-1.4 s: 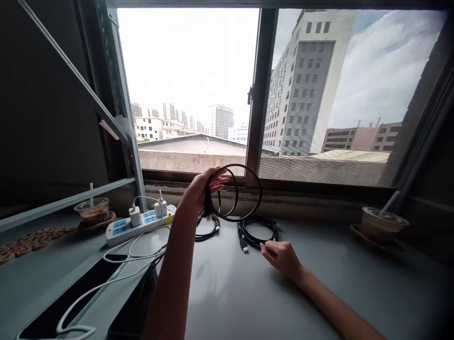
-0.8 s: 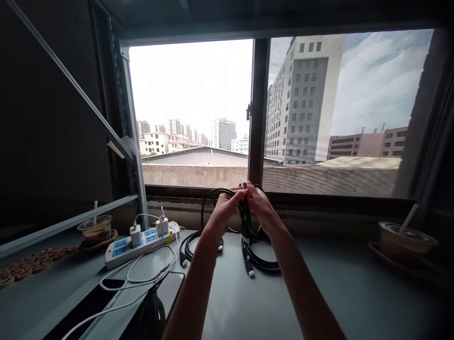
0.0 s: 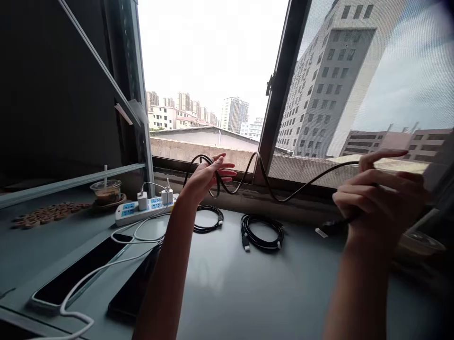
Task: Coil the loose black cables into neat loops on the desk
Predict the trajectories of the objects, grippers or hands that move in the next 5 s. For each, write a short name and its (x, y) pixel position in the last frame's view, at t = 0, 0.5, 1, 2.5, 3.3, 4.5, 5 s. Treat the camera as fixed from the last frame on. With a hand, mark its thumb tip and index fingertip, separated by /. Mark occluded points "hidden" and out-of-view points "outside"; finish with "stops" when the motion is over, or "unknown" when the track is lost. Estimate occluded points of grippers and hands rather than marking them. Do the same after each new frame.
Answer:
black HDMI cable: (261, 175) (262, 186) (284, 172) (277, 182) (238, 163) (271, 189) (273, 200)
left hand: (224, 160)/(228, 157) (255, 155)/(263, 181) (226, 147)/(233, 155) (228, 157)/(219, 174) (201, 141)/(202, 155) (264, 162)/(251, 199) (289, 199)/(284, 192)
right hand: (384, 170)/(333, 181) (265, 171)/(260, 162) (337, 168)/(333, 156) (336, 162)/(323, 161) (294, 168)/(307, 145) (258, 181)/(256, 184) (278, 186)/(275, 183)

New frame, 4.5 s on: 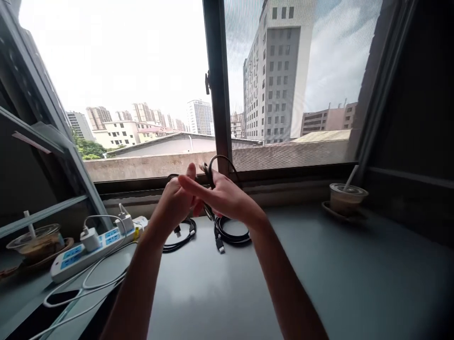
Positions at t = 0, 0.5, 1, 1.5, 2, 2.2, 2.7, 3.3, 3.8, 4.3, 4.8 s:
black HDMI cable: (209, 191) (210, 203) (218, 213) (216, 185) (196, 173) (188, 165) (188, 185) (224, 203) (237, 224) (241, 225) (238, 228)
left hand: (198, 165)/(194, 207) (219, 199)/(221, 191) (201, 200)/(196, 155) (198, 168)/(191, 194) (180, 164)/(159, 195) (160, 150)/(153, 193) (164, 162)/(170, 175) (209, 180)/(206, 195) (223, 219)/(224, 212) (225, 223)/(230, 212) (222, 221)/(224, 218)
right hand: (183, 189)/(196, 190) (213, 187)/(213, 184) (224, 187)/(213, 185) (223, 165)/(218, 157) (217, 175)/(218, 170) (210, 164)/(212, 163) (196, 171)/(209, 199) (225, 177)/(224, 174) (235, 205)/(235, 204) (243, 209)/(242, 209) (239, 210)/(239, 210)

